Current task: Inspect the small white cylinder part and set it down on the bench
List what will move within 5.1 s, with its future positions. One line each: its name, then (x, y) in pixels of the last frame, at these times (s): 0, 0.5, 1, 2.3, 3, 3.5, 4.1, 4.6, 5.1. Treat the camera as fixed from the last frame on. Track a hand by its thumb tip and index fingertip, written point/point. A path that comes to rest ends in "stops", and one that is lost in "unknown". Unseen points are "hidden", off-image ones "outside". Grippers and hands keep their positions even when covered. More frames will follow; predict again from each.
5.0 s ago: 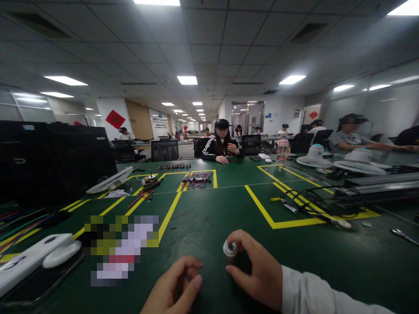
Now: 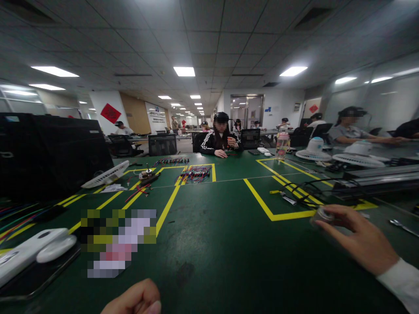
small silver-white cylindrical motor: (321, 218) (230, 240) (229, 243) (230, 242) (230, 242) (239, 232) (283, 223) (342, 225) (342, 225)
right hand: (321, 224)/(323, 209) (231, 248)/(229, 231) (236, 259)/(234, 223) (234, 252)/(228, 229) (235, 253)/(228, 231) (241, 238)/(240, 223) (282, 230)/(285, 213) (332, 227)/(341, 210) (233, 247)/(229, 246)

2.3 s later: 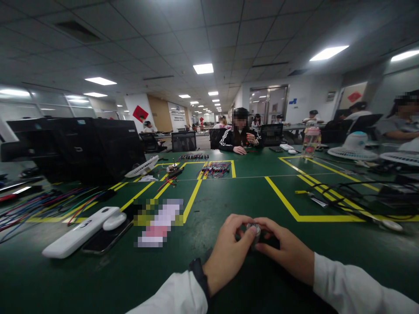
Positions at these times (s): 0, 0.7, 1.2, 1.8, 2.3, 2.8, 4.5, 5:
small silver-white cylindrical motor: (253, 235) (254, 236) (263, 227) (311, 225) (391, 235) (391, 235) (391, 235) (321, 222)
left hand: (254, 228)/(258, 225) (250, 220)/(254, 221) (252, 240)/(257, 240) (228, 235)/(235, 235) (179, 248)/(179, 255) (178, 252)/(178, 248) unknown
right hand: (258, 246)/(251, 224) (259, 246)/(251, 226) (265, 234)/(263, 220) (311, 232)/(314, 215) (375, 237)/(390, 218) (257, 240)/(252, 240) unknown

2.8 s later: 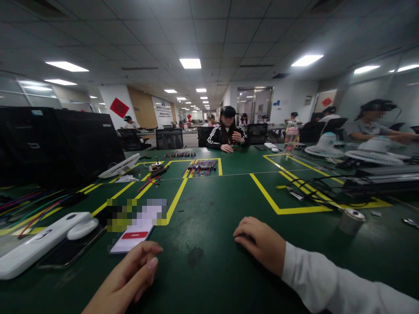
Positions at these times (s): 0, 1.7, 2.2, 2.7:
small silver-white cylindrical motor: (351, 222) (351, 222) (297, 214) (236, 233)

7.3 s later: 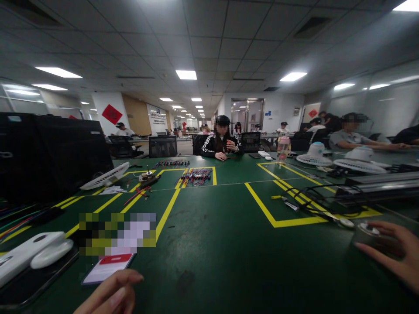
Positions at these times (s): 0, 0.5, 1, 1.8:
small silver-white cylindrical motor: hidden (248, 243) (234, 252) (236, 251)

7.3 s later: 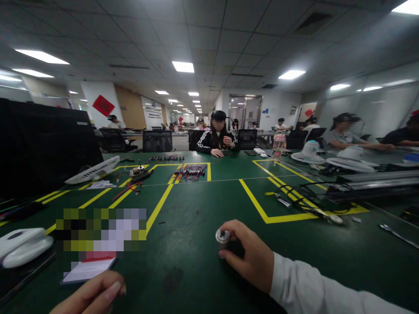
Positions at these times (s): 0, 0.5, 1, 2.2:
small silver-white cylindrical motor: (223, 242) (222, 242) (222, 242) (232, 241)
right hand: (227, 254)/(221, 234) (226, 255)/(221, 234) (222, 259)/(221, 234) (235, 256)/(230, 234)

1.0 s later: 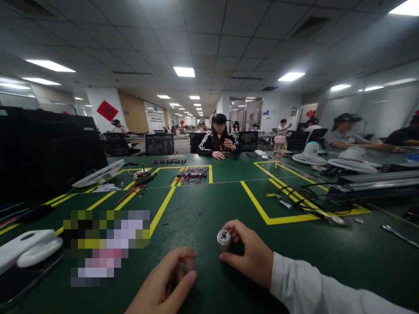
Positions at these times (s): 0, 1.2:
small silver-white cylindrical motor: (224, 242) (233, 242)
right hand: (224, 259)/(223, 235) (237, 257)/(232, 235)

